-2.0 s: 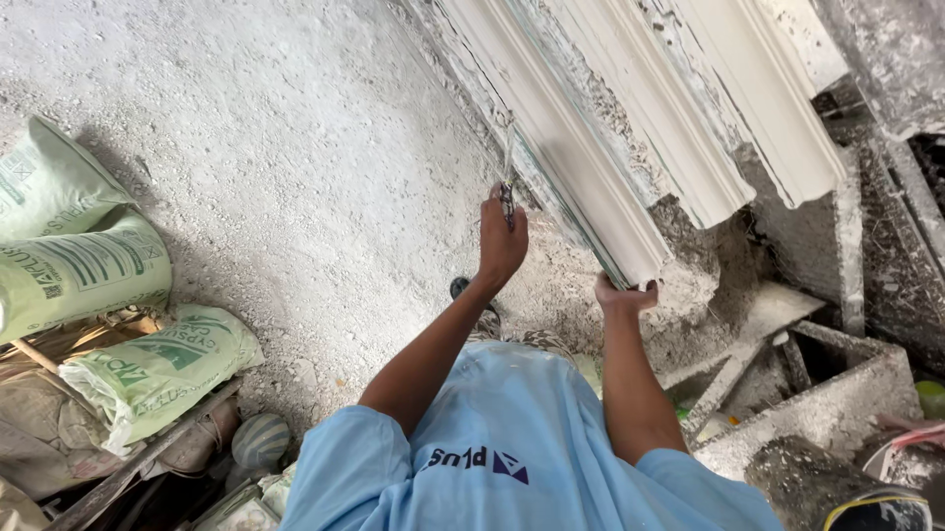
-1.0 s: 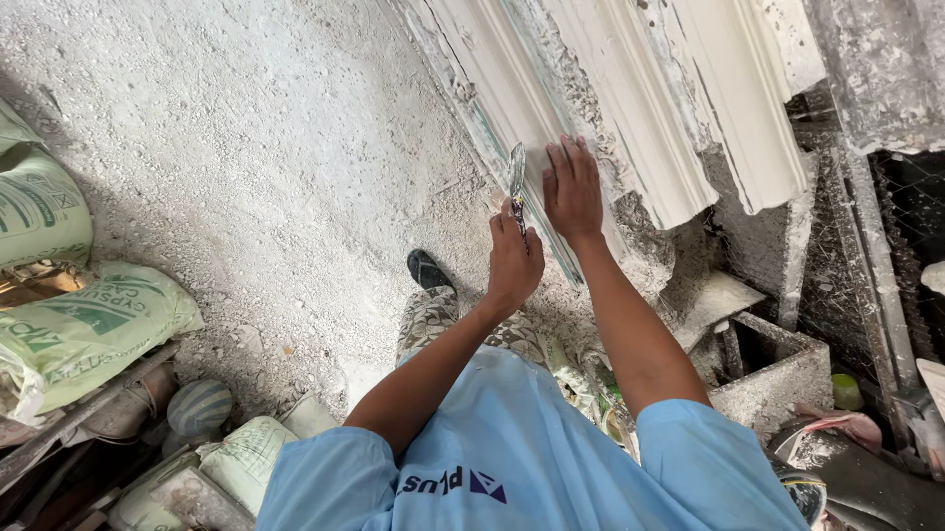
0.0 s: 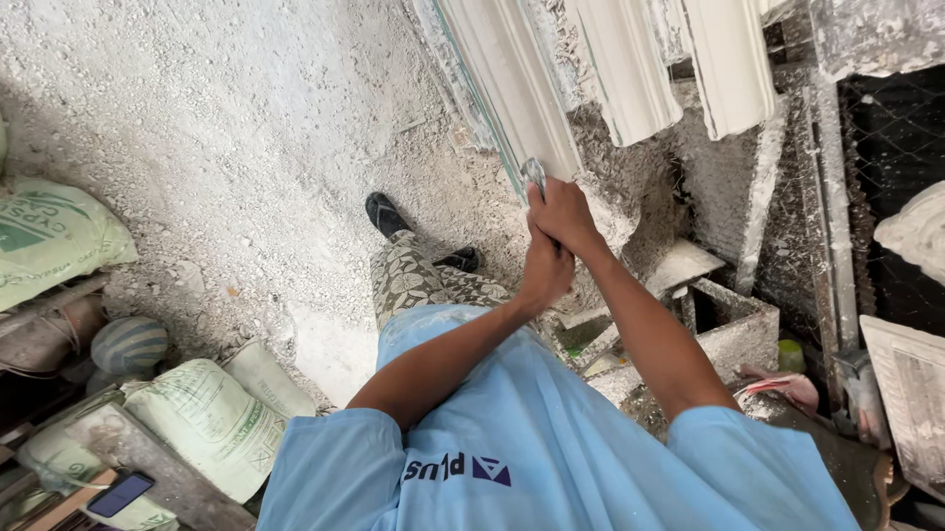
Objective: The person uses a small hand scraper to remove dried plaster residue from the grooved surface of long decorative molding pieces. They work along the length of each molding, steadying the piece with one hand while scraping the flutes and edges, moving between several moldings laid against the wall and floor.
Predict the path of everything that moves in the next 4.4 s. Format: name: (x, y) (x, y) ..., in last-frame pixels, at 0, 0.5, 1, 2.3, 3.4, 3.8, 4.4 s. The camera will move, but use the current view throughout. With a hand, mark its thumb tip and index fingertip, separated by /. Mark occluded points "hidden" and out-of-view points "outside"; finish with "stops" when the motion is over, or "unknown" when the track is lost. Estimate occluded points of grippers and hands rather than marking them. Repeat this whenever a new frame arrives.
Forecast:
small metal hand scraper with purple handle: (536, 189) (519, 139) outside outside outside outside outside
left hand: (566, 238)/(534, 205) (545, 189)/(505, 152) (495, 53)/(457, 19) outside outside outside outside
right hand: (528, 181)/(541, 197) (509, 132)/(522, 151) outside/(463, 10) outside outside outside outside

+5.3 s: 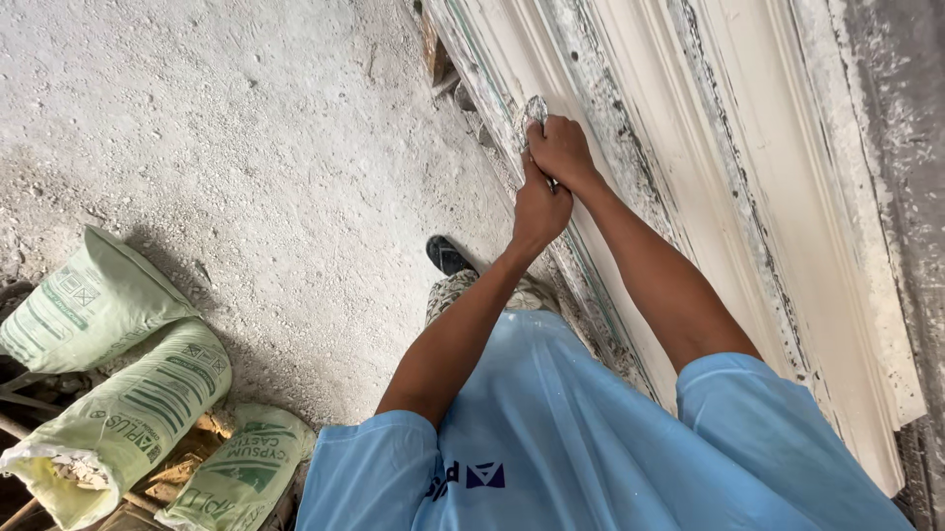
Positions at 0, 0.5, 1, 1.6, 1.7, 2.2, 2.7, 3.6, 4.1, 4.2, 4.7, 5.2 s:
small metal hand scraper with purple handle: (536, 124) outside outside outside outside outside outside outside outside outside outside outside
left hand: (562, 179)/(525, 140) (498, 38)/outside outside outside outside outside outside outside outside outside outside outside
right hand: (526, 117)/(540, 138) outside outside outside outside outside outside outside outside outside outside outside

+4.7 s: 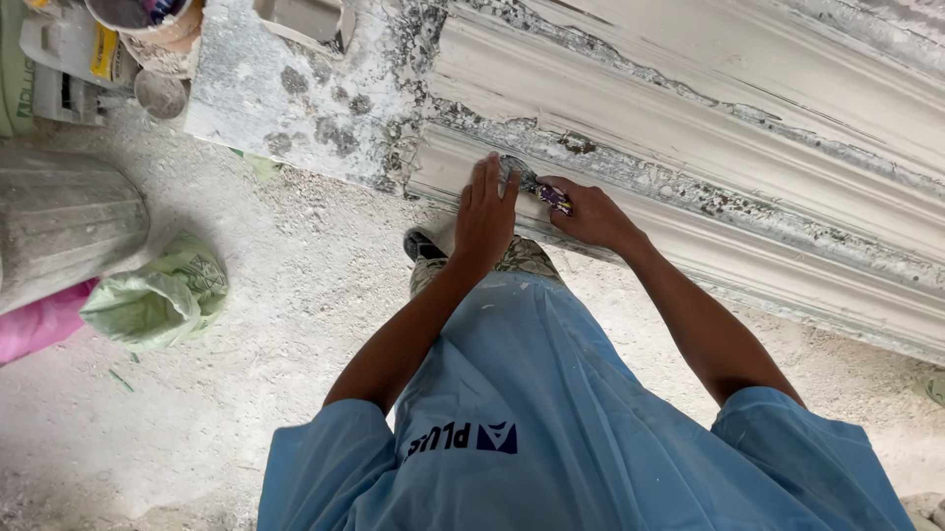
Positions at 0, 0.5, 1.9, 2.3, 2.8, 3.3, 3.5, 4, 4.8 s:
small metal hand scraper with purple handle: (534, 184) (515, 166) (443, 144) (490, 175) (580, 200) (616, 211) (721, 243) (760, 252) outside
left hand: (503, 201)/(511, 169) (488, 173)/(487, 158) (438, 171)/(431, 152) (454, 172)/(480, 160) (560, 186)/(570, 185) (594, 199)/(609, 196) (704, 231)/(712, 228) (740, 238)/(753, 235) outside
right hand: (552, 215)/(543, 179) (533, 191)/(521, 168) (569, 211)/(567, 186) (645, 268)/(717, 266) (640, 266)/(716, 274) (624, 261)/(697, 267) (619, 264)/(677, 262) (806, 326)/(843, 325) (935, 393)/outside

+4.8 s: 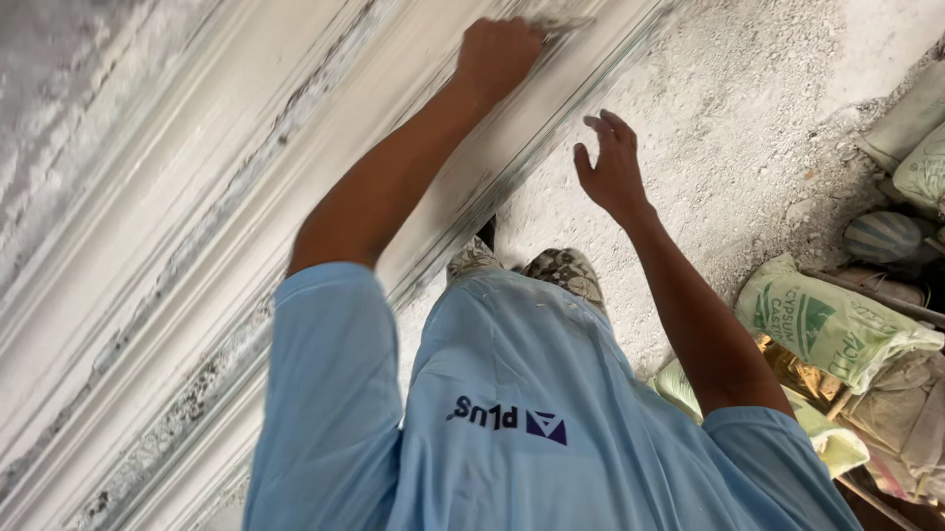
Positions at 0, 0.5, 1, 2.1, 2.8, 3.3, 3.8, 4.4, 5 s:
small metal hand scraper with purple handle: (546, 28) outside outside outside (700, 123) (629, 273) (494, 358) (342, 460) outside
left hand: (530, 33)/(531, 31) outside outside outside (729, 113)/(698, 136) (641, 265)/(623, 281) (511, 355)/(495, 359) (357, 459)/(358, 451) outside
right hand: (580, 149)/(588, 119) outside outside outside outside (613, 168)/(607, 177) (477, 315)/(494, 314) (318, 429)/(323, 425) (192, 509)/(164, 503)

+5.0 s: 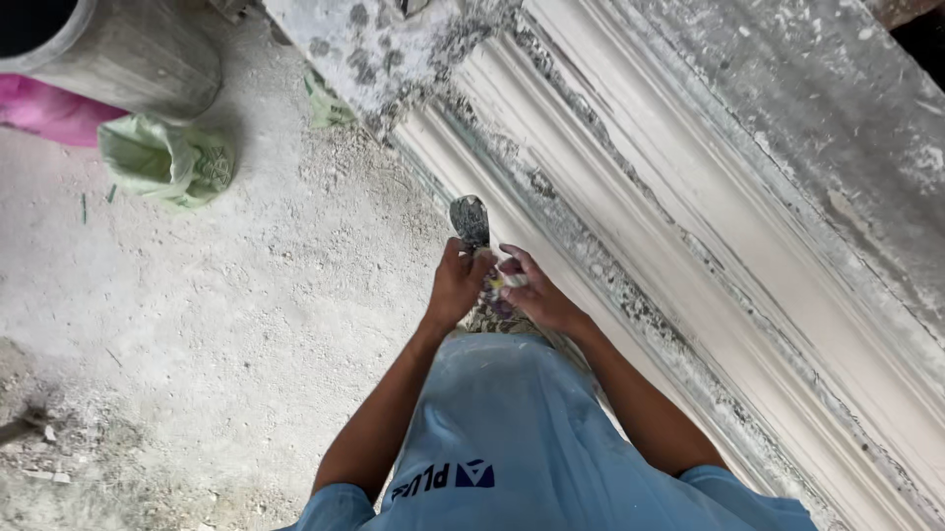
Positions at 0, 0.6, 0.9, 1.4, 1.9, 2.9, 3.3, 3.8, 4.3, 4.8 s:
small metal hand scraper with purple handle: (475, 239) (565, 150) (590, 169) (577, 162) (546, 133) (537, 114) (537, 136) (526, 127) (607, 225) (569, 167)
left hand: (487, 256)/(478, 251) (536, 147)/(549, 121) (565, 172)/(565, 165) (549, 165)/(547, 157) (522, 147)/(524, 137) (521, 105)/(518, 76) (541, 138)/(542, 140) (513, 114)/(526, 116) (601, 218)/(616, 214) (565, 176)/(573, 165)
right hand: (506, 291)/(505, 251) (574, 174)/(573, 148) (600, 191)/(592, 162) (585, 181)/(576, 153) (556, 152)/(551, 131) (550, 139)/(552, 120) (500, 198)/(531, 165) (650, 358)/(677, 369) (637, 346)/(668, 359) (654, 375)/(690, 378)

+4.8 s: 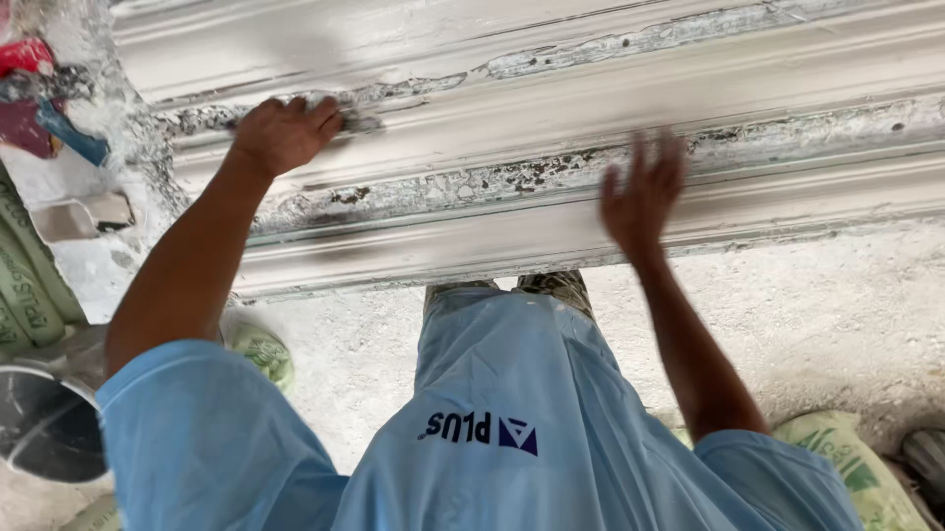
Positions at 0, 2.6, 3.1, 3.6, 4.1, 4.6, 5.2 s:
small metal hand scraper with purple handle: (340, 122) hidden outside outside outside outside (767, 288)
right hand: (614, 164)/(645, 128) outside outside outside outside outside (821, 279)/(782, 249)

